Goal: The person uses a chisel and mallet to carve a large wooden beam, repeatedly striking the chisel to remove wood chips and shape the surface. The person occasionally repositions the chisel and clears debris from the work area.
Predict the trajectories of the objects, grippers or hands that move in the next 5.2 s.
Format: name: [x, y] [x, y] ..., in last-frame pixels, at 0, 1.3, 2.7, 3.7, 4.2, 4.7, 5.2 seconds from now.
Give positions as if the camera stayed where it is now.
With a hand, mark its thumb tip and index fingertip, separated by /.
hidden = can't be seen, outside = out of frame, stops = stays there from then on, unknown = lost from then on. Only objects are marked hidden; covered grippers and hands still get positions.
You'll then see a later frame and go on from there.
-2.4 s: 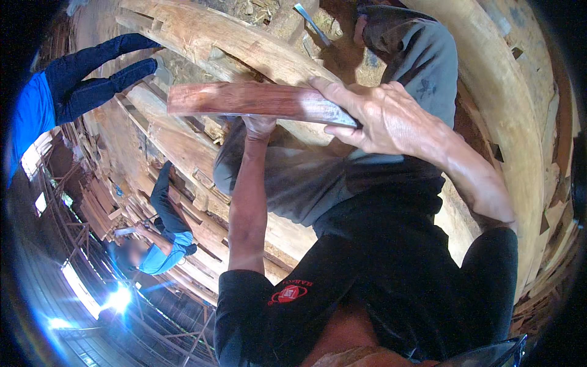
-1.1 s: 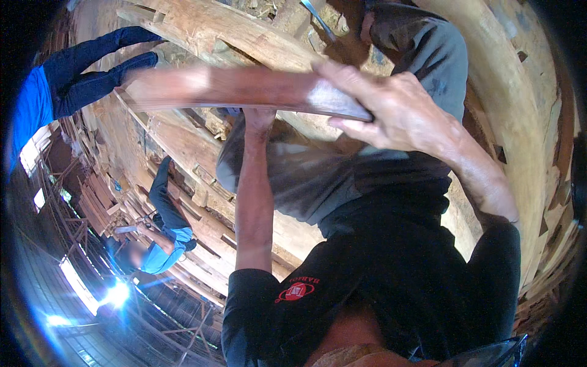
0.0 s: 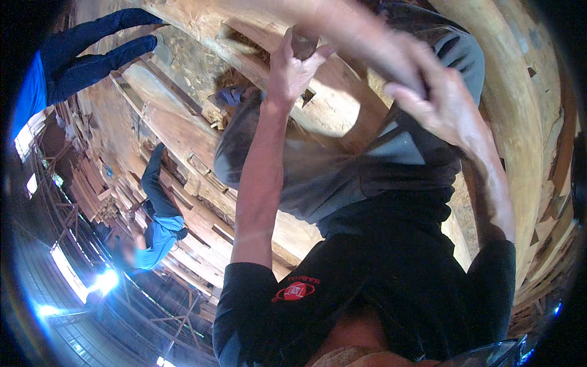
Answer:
long wooden mallet club: [349, 32] [389, 38] [404, 50] [305, 36] [294, 41] [458, 27] [484, 24]
wide flared-blade chisel: [305, 42] [291, 56] [274, 88] [250, 67] [279, 81] outside [348, 16]
left hand: [334, 50]/[315, 36] [314, 65]/[302, 63] [288, 66]/[287, 71] [271, 59]/[266, 64] [307, 81]/[294, 75] [355, 4]/outside [361, 42]/[367, 39]
right hand: [398, 86]/[404, 37] [384, 108]/[382, 59] [414, 107]/[424, 84] [352, 84]/[379, 53] [360, 89]/[383, 61] [455, 71]/[455, 75] [479, 77]/[469, 88]

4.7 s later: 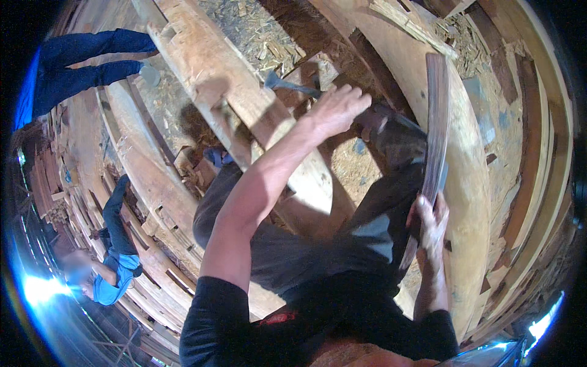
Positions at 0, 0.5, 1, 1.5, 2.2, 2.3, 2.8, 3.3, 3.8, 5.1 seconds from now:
long wooden mallet club: [435, 156] [458, 148] [458, 164] [443, 180] [447, 190] [458, 217] [400, 244] [391, 276] [383, 226] [414, 169]
wide flared-blade chisel: [310, 92] [332, 93] [334, 102] [337, 115] stops
narrow chisel with wooden handle: [318, 86] [318, 86] [333, 101] [283, 156] [264, 174] [264, 176] [264, 168] [266, 167] [270, 181] [297, 145]
left hand: [350, 112]/[359, 106] [339, 129]/[344, 126] [350, 111]/[359, 98] [258, 186]/[292, 152] [275, 197]/[277, 180] [268, 199]/[273, 184] [259, 189]/[266, 171] [283, 178]/[279, 177] [295, 193]/[283, 191] [313, 152]/[305, 148]
right hand: [420, 199]/[419, 195] [438, 207]/[428, 205] [450, 198]/[432, 195] [448, 183]/[429, 184] [445, 203]/[437, 191] [470, 221]/[462, 177] [371, 261]/[393, 185] [362, 262]/[361, 208] [350, 267]/[345, 216] [388, 192]/[400, 158]

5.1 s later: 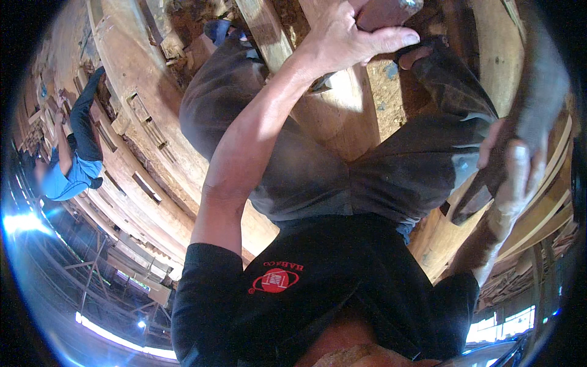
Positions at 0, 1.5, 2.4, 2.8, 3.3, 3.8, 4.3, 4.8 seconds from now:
long wooden mallet club: [525, 124] [534, 132] [472, 130] [465, 129] [515, 236] [510, 227] [490, 177] [468, 124]
narrow chisel with wooden handle: [367, 28] [328, 31] [305, 26] [322, 11] [376, 62] [355, 59] [337, 68] [351, 98]
left hand: [408, 39]/[388, 32] [373, 31]/[359, 33] [341, 7]/[328, 19] [312, 16]/[328, 4] [413, 92]/[393, 71] [386, 83]/[368, 74] [371, 91]/[356, 81] [378, 97]/[363, 90]
right hand: [502, 133]/[499, 102] [469, 109]/[476, 76] [458, 138]/[455, 134] [450, 146]/[453, 134] [522, 247]/[522, 196] [489, 216]/[493, 184] [471, 206]/[482, 180] [444, 166]/[454, 156]

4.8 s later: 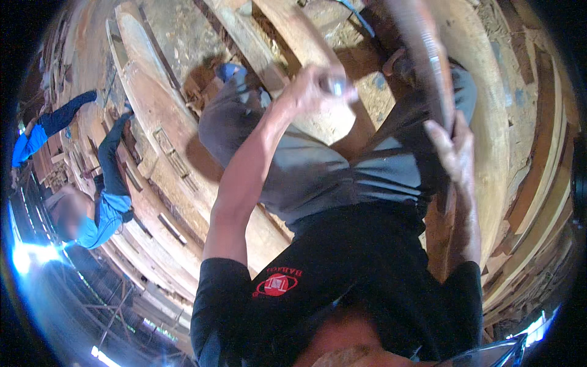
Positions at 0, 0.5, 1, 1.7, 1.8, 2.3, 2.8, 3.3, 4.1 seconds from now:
long wooden mallet club: [436, 78] [444, 85] [497, 79] [381, 36] [399, 45] [466, 89] [465, 90] [471, 100] [422, 64]
narrow chisel with wooden handle: [330, 88] [301, 37] [311, 42] [299, 52] [301, 53] [278, 49] [252, 47] [224, 46] [245, 49]
left hand: [350, 81]/[339, 81] [314, 24]/[313, 23] [342, 38]/[329, 34] [325, 48]/[313, 44] [316, 32]/[306, 34] outside [228, 5]/[223, 14] [222, 30]/[224, 18] [246, 31]/[251, 31]
right hand: [428, 122]/[440, 117] [442, 106]/[441, 114] [519, 41]/[490, 9] [407, 96]/[421, 71] [412, 94]/[425, 76] [463, 105]/[460, 114] [467, 100]/[460, 114] [477, 101]/[466, 111] [419, 76]/[427, 84]

